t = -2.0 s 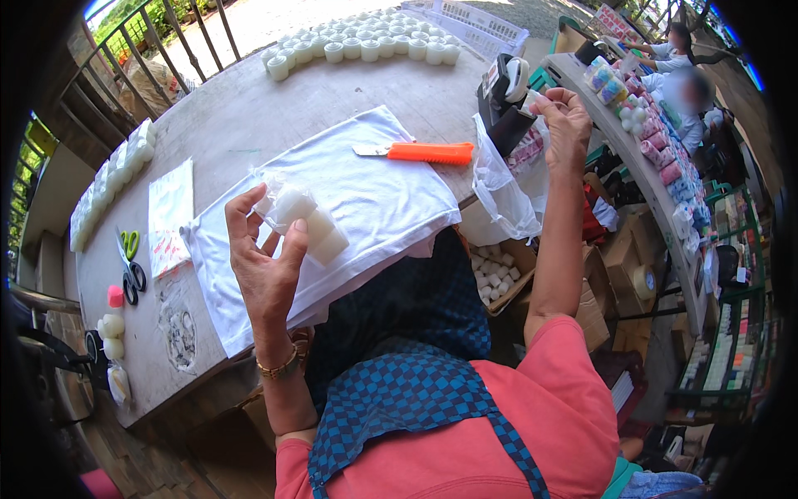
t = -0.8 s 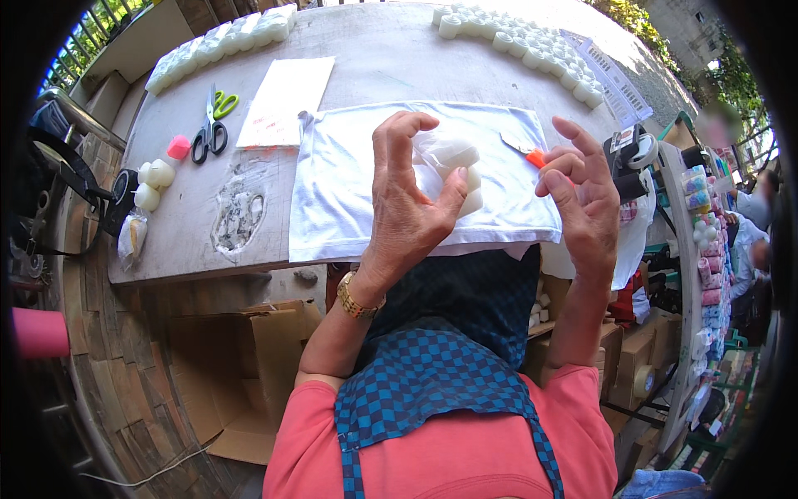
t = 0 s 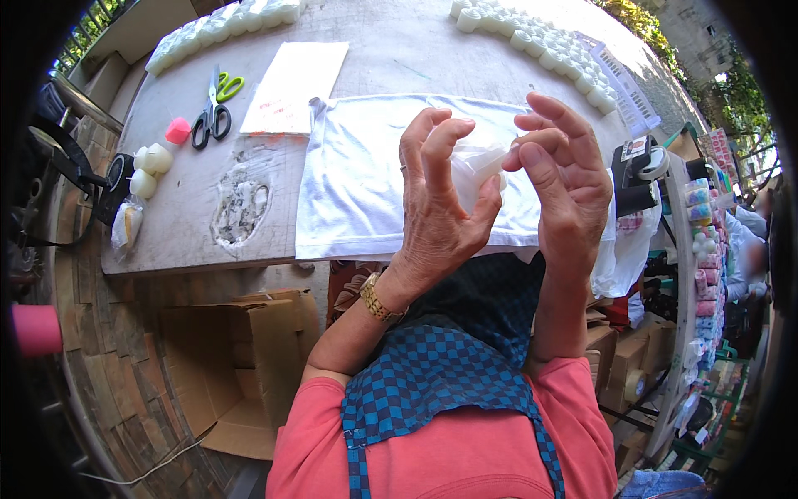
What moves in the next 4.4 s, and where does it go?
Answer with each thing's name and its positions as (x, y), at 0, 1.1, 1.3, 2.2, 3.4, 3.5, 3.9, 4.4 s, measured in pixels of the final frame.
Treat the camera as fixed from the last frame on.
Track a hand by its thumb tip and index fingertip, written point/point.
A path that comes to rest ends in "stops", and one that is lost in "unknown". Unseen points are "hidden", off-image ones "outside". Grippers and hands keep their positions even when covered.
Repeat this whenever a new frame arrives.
plastic-wrapped pack of white candles: (474, 175) (479, 173) (480, 180) (469, 189) (467, 197) (467, 195) (461, 203) (456, 204)
left hand: (486, 178)/(463, 118) (490, 192)/(482, 141) (495, 194)/(483, 133) (471, 202)/(469, 140) (477, 220)/(461, 137) (474, 225)/(460, 139) (461, 226)/(481, 180) (465, 221)/(480, 175)
right hand: (521, 151)/(529, 100) (491, 185)/(508, 160) (489, 189)/(510, 183) (486, 212)/(505, 176) (487, 216)/(486, 168) (489, 223)/(485, 184) (482, 221)/(490, 202) (479, 216)/(489, 207)

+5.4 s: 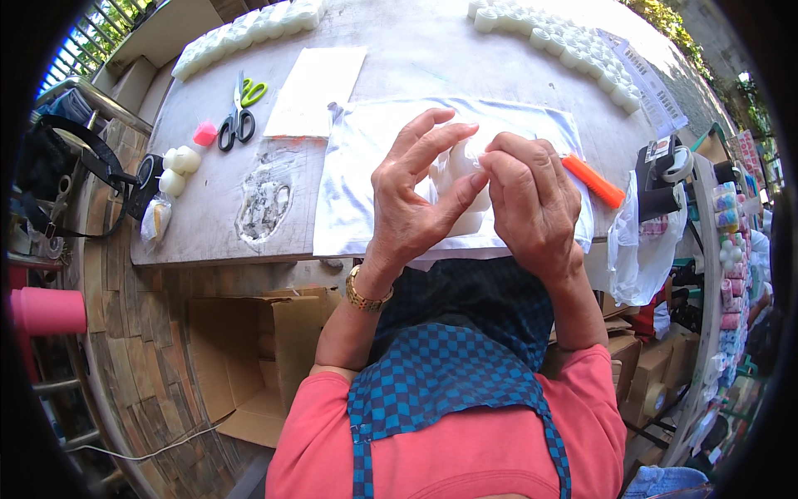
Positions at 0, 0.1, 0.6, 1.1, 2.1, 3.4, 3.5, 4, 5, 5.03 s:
plastic-wrapped pack of white candles: (461, 185) (463, 183) (461, 185) (462, 181) (456, 196) (453, 191) (451, 192) (437, 192) (471, 171) (472, 172)
left hand: (484, 178)/(473, 127) (485, 177)/(471, 125) (475, 171)/(466, 121) (457, 164)/(454, 129) (456, 189)/(472, 162) (458, 187)/(439, 128) (446, 184)/(437, 123) (431, 175)/(409, 123) (468, 162)/(444, 123) (469, 162)/(445, 124)
right hand: (492, 163)/(492, 155) (489, 162)/(489, 153) (481, 177)/(483, 157) (499, 173)/(507, 151) (466, 179)/(472, 156) (454, 205)/(451, 192) (452, 207)/(448, 192) (660, 178)/(667, 170) (653, 215)/(665, 209) (652, 215)/(664, 208)

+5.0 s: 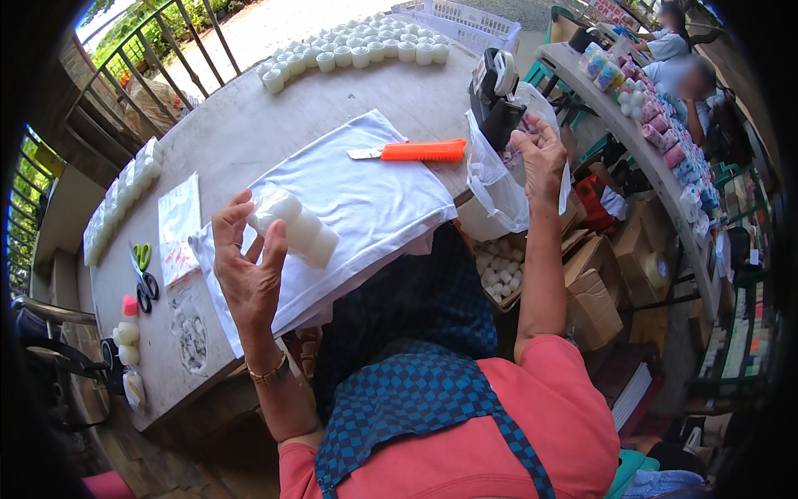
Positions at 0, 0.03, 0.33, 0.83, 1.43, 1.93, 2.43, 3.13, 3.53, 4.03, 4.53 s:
plastic-wrapped pack of white candles: (294, 227) (296, 228) (294, 224) (290, 232) (291, 230) (298, 227) (283, 222) (274, 192) (102, 247) (94, 282) (96, 270)
left hand: (284, 223)/(255, 206) (285, 223)/(256, 206) (288, 222)/(256, 203) (298, 225)/(254, 208) (310, 226)/(248, 206) (303, 226)/(267, 204) (293, 213)/(256, 195) (260, 242)/(209, 230) (118, 242)/(130, 239) (112, 277)/(87, 286) (115, 277)/(89, 281)
right hand: (513, 131)/(522, 116) (513, 131)/(522, 116) (530, 129)/(525, 108) (382, 176)/(364, 130) (305, 218)/(294, 181) (303, 228)/(308, 188) (312, 246)/(314, 201) (297, 192)/(301, 156) (133, 231)/(137, 202) (241, 175)/(213, 172) (400, 112)/(377, 100)

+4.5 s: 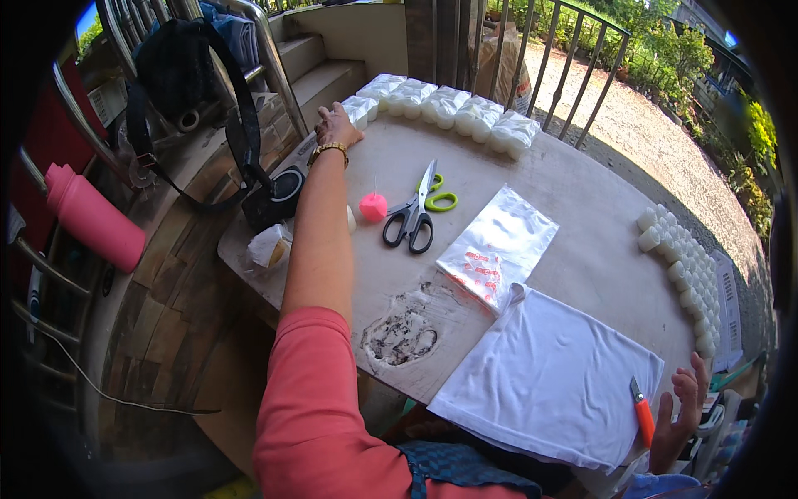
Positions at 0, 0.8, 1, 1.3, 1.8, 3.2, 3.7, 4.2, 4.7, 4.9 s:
plastic-wrapped pack of white candles: (358, 112) (371, 102) (352, 118) stops
clear plastic bag: hidden hidden hidden hidden hidden (527, 222) (648, 294) (638, 322) (580, 342) (584, 364)
left hand: (360, 136)/(335, 103) (367, 102)/(351, 76) (377, 76)/(372, 51) (523, 106)/(529, 79) (633, 238)/(650, 213) (516, 220)/(511, 212) (633, 296)/(622, 275) (613, 351)/(631, 298) (551, 390)/(563, 385) (549, 401)/(557, 396)
right hand: (672, 401)/(678, 382) (668, 466)/(676, 457) (660, 480)/(663, 477) outside/(641, 493) (668, 476)/(668, 470) (595, 405)/(591, 403) (611, 389)/(643, 350) (620, 377)/(637, 355) (609, 358)/(611, 355) (660, 293)/(661, 292)

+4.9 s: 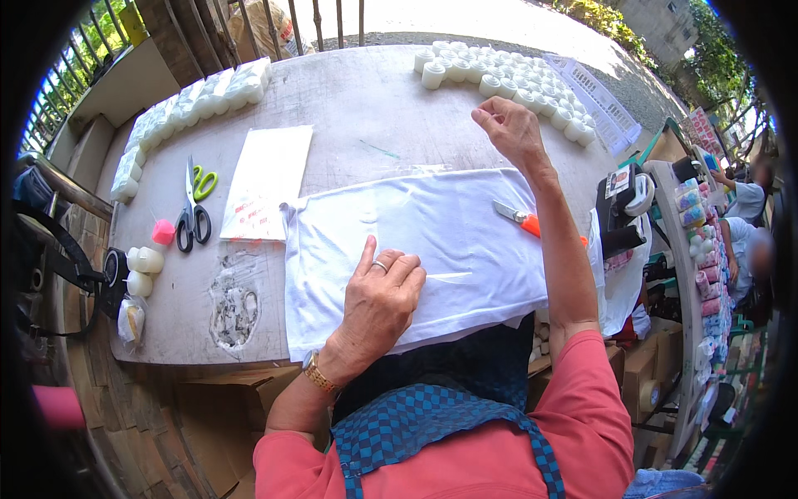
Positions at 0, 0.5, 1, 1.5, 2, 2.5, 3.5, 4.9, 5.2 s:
clear plastic bag: (421, 227) (412, 242) (409, 233) (397, 235) (388, 224) (398, 225) (394, 224) (403, 230) (408, 223)
white votive candle: hidden hidden hidden hidden (446, 284) (454, 278) (467, 269) (452, 275) (459, 260)
white votive candle: (433, 75) (441, 89) (457, 133) (470, 118) stops
white votive candle: hidden hidden (481, 124) (511, 120) stops
left hand: (413, 283)/(418, 274) (419, 308)/(414, 307) (420, 297)/(417, 288) (411, 305)/(411, 292) (417, 287)/(406, 286) (412, 290)/(403, 291) (426, 281)/(410, 280) (433, 264)/(430, 261) (447, 250)/(447, 245)
right hand: (472, 114)/(477, 113) (410, 59)/(429, 56) (445, 112)/(449, 104) (457, 153)/(451, 135) (450, 297)/(459, 268) (587, 112)/(598, 111) (450, 286)/(448, 273) (450, 281)/(457, 263) (450, 273)/(461, 252)

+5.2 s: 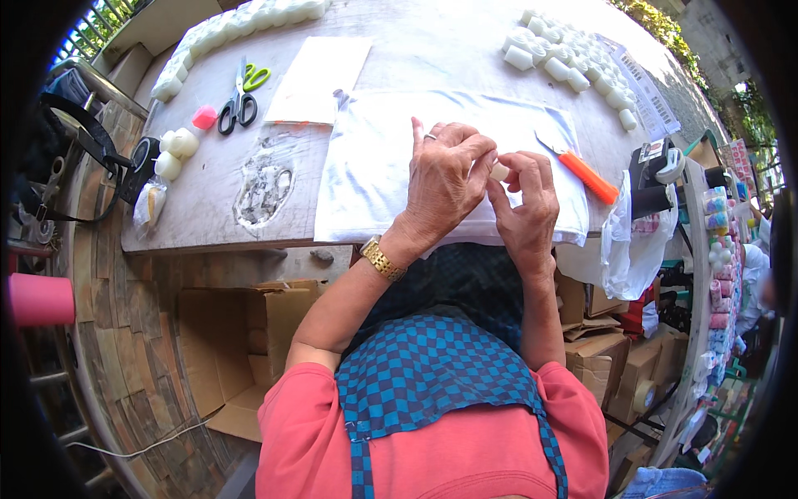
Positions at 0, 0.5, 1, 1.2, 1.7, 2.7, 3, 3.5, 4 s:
clear plastic bag: (455, 125) (440, 118) (463, 116) (456, 102) (466, 117) (450, 113) (465, 115) (465, 116) (457, 112)
orange utility knife: (582, 172) (582, 172) (582, 172) (582, 172) (582, 172) (582, 172) (590, 197) (589, 187) (589, 187)
white votive candle: (499, 170) (502, 159) (496, 156) (492, 152) (481, 143) stops
white votive candle: (627, 120) (627, 120) (627, 120) (627, 120) (616, 119) (580, 140) (561, 150) (613, 205) (484, 174)
left hand: (490, 157)/(490, 152) (475, 166)/(472, 132) (468, 179)/(476, 145) (452, 174)/(466, 138) (452, 178)/(459, 150) (415, 133)/(416, 113) (427, 163)/(433, 139) (446, 175)/(450, 145) (452, 164)/(450, 150)
right hand: (488, 183)/(502, 161) (498, 171)/(507, 142) (483, 157)/(501, 139) (473, 150)/(485, 137) (615, 110)/(635, 108) (523, 135)/(541, 122) (544, 152)/(564, 133) (611, 205)/(630, 200) (478, 191)/(500, 168)

